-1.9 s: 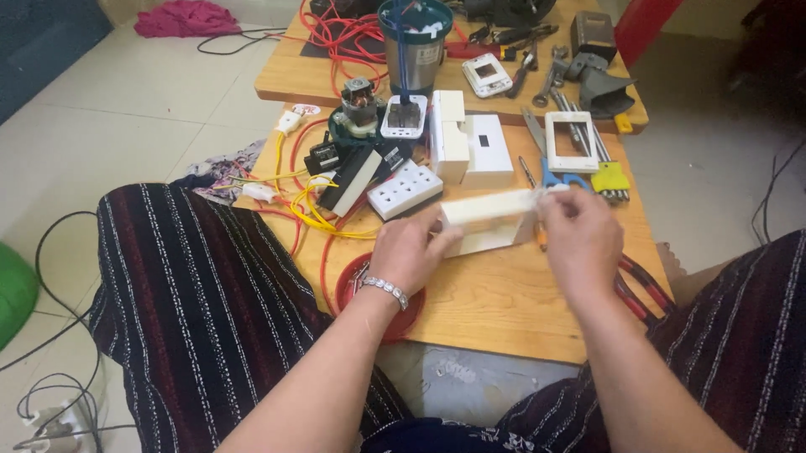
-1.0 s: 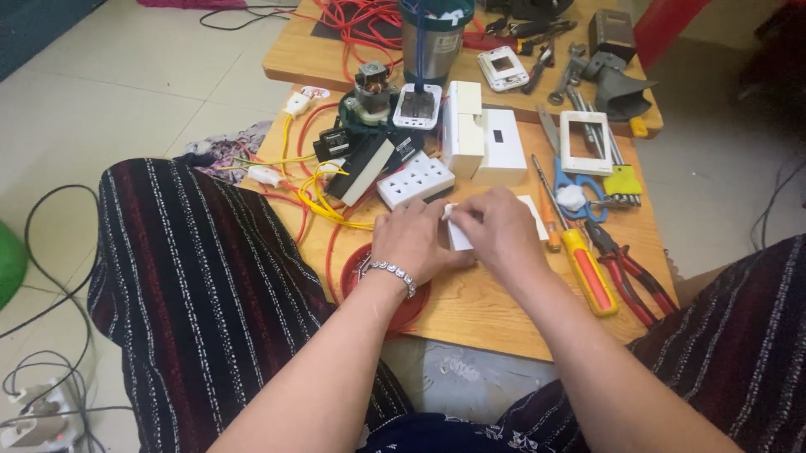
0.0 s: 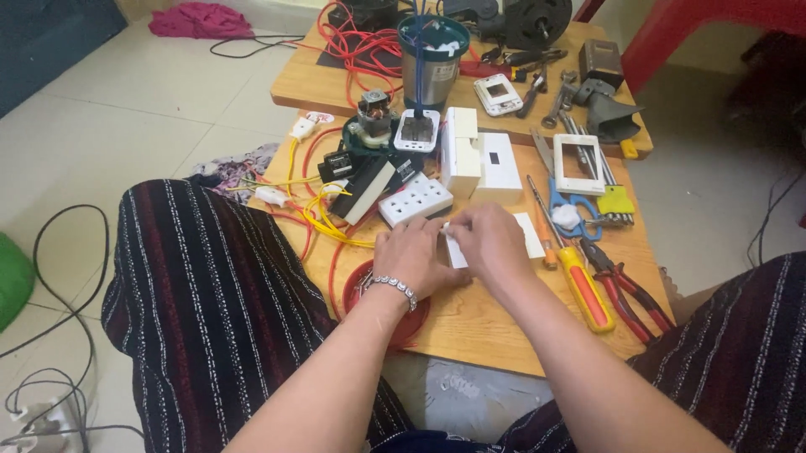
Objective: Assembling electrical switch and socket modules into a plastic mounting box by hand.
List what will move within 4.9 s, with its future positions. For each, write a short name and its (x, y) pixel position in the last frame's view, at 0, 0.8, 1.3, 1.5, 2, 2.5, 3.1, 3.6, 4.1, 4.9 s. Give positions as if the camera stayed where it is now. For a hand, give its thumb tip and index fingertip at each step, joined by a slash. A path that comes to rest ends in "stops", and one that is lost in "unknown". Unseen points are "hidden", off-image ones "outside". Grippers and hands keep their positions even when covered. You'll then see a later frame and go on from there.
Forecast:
small white cleaning wad: (446, 228) (442, 220) (445, 234) (443, 225) (444, 229) (458, 262) (450, 244) (542, 242) (517, 222) (520, 230)
left hand: (477, 274)/(443, 224) (473, 273)/(440, 222) (474, 273)/(442, 224) (475, 272)/(440, 223) (474, 273)/(442, 224) (475, 274)/(442, 225) (471, 273)/(441, 223) (475, 282)/(456, 206) (481, 274)/(453, 218) (481, 275)/(450, 219)
right hand: (453, 231)/(452, 229) (449, 223)/(446, 225) (454, 236)/(451, 238) (451, 224)/(447, 228) (455, 231)/(452, 236) (465, 258)/(463, 256) (459, 243)/(454, 249) (544, 240)/(549, 232) (516, 225)/(517, 221) (522, 234)/(527, 230)

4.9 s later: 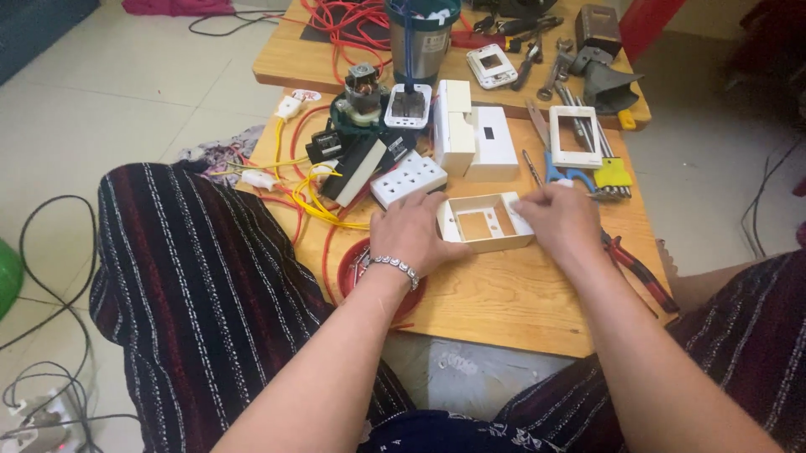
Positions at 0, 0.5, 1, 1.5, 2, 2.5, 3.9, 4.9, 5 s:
cream plastic mounting box: (485, 221) (487, 222) (491, 207) (480, 204) (488, 205) stops
small white cleaning wad: (515, 205) (510, 195) (529, 189) (511, 177) (523, 180) (529, 179) (445, 209) stops
left hand: (475, 252)/(443, 197) (476, 252)/(442, 195) (481, 209)/(448, 219) (469, 235)/(451, 193) (474, 223)/(457, 192) (472, 225)/(457, 192) (458, 223)/(451, 191) (454, 224)/(447, 199) (456, 222)/(448, 201)
right hand: (517, 209)/(522, 205) (512, 202)/(515, 196) (530, 192)/(534, 185) (513, 179)/(518, 175) (525, 186)/(523, 173) (525, 189)/(529, 162) (449, 207)/(456, 203) stops

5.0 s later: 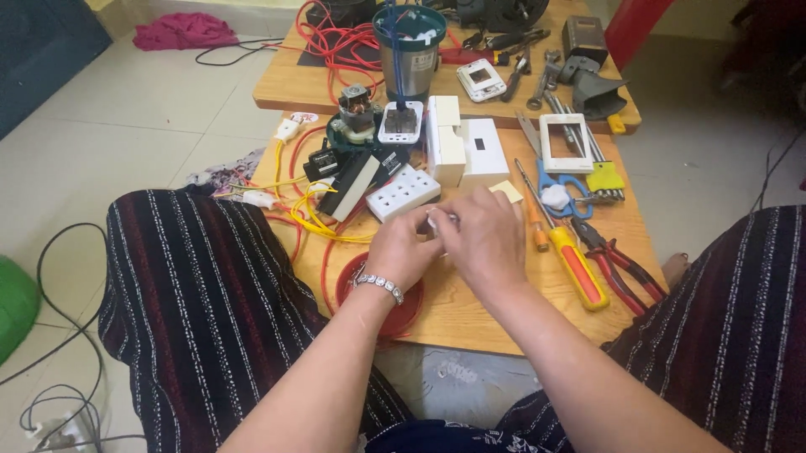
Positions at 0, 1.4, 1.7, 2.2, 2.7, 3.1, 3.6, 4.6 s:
small white cleaning wad: (432, 221) (503, 184) (498, 187) (503, 194) (479, 203) (472, 204) (505, 187) (436, 224)
right hand: (436, 217)/(443, 214) (506, 183)/(513, 184) (500, 189)/(505, 184) (506, 198)/(511, 196) (481, 205)/(485, 209) (479, 199)/(481, 208) (509, 181)/(517, 186) (441, 218)/(447, 220)

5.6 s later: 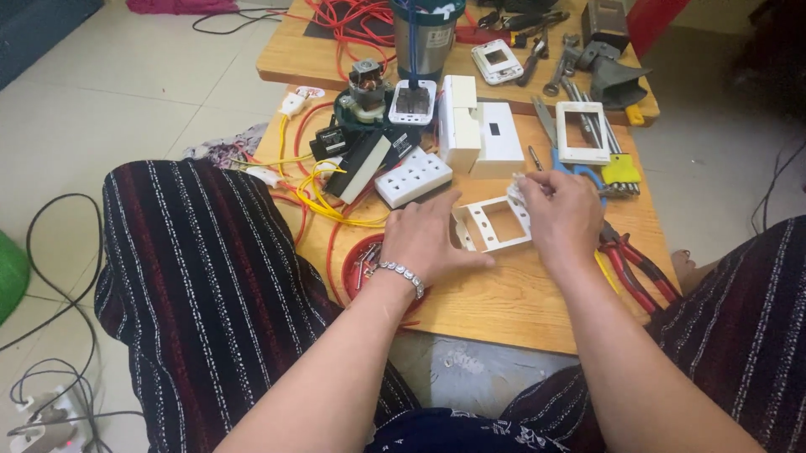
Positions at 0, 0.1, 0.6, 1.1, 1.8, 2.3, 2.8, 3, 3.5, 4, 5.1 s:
cream plastic mounting box: (491, 225) (489, 223) (490, 220) (478, 222) (491, 219) (474, 223) (487, 222) (480, 219) (476, 217) (472, 212) (481, 216)
small white cleaning wad: (516, 189) (512, 193) (478, 227) (478, 232) (477, 240) (465, 206) (525, 228) (504, 238) (489, 208) (477, 189) (500, 181)
left hand: (497, 260)/(455, 193) (493, 259)/(456, 202) (483, 256)/(455, 202) (485, 255)/(456, 202) (479, 252)/(455, 203) (480, 249)/(453, 201) (466, 253)/(448, 196) (483, 247)/(455, 191) (480, 241)/(454, 191) (478, 244)/(453, 186) (478, 244)/(450, 173)
right hand: (523, 184)/(530, 181) (513, 189)/(520, 186) (483, 231)/(483, 232) (478, 217)/(479, 219) (482, 238)/(485, 242) (468, 200)/(472, 201) (524, 224)/(527, 228) (506, 232)/(508, 232) (492, 207)/(496, 210) (485, 186)/(485, 187) (504, 177)/(504, 174)

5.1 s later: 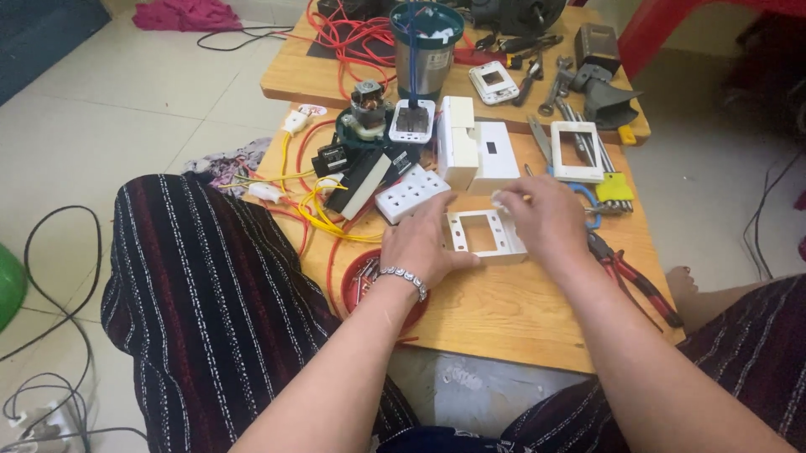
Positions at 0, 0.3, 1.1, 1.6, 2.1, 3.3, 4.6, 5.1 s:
cream plastic mounting box: (481, 235) (477, 236) (480, 236) (480, 234) (464, 230) (468, 237) (479, 236) (481, 232)
small white cleaning wad: (499, 201) (493, 214) (496, 213) (499, 204) (450, 209) hidden (502, 250) hidden
left hand: (478, 263)/(451, 192) (479, 264)/(452, 193) (476, 263)/(453, 193) (476, 262)/(453, 191) (476, 264)/(452, 193) (472, 268)/(450, 184) (477, 272)/(456, 207) (495, 260)/(468, 208)
right hand: (503, 198)/(503, 194) (492, 217)/(493, 215) (501, 210)/(494, 198) (496, 209)/(502, 196) (457, 215)/(458, 215) (458, 209)/(457, 210) (504, 253)/(509, 254) (502, 249)/(506, 248)

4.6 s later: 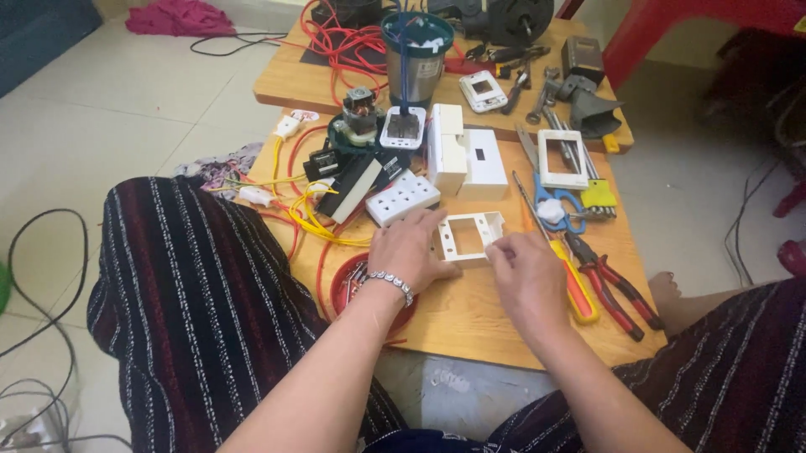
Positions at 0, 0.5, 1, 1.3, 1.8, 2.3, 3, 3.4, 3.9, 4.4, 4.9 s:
small white cleaning wad: (489, 252) hidden hidden hidden (482, 245) (484, 255) (491, 255) (504, 223) (480, 203) (487, 201) (426, 231)
left hand: (464, 273)/(443, 211) (481, 261)/(455, 212) (480, 259)/(454, 209) (482, 261)/(457, 211) (480, 263)/(455, 212) (477, 263)/(455, 211) (483, 265)/(455, 212) (482, 225)/(445, 236) (453, 249)/(438, 220) (446, 253)/(425, 226) (436, 235)/(427, 249)
right hand: (490, 255)/(495, 255) (488, 250)/(492, 249) (482, 233)/(489, 234) (480, 234)/(487, 235) (484, 246)/(487, 247) (487, 256)/(492, 257) (491, 255)/(496, 258) (502, 225)/(510, 218) (480, 205)/(486, 204) (486, 205)/(493, 203) (429, 228)/(432, 226)

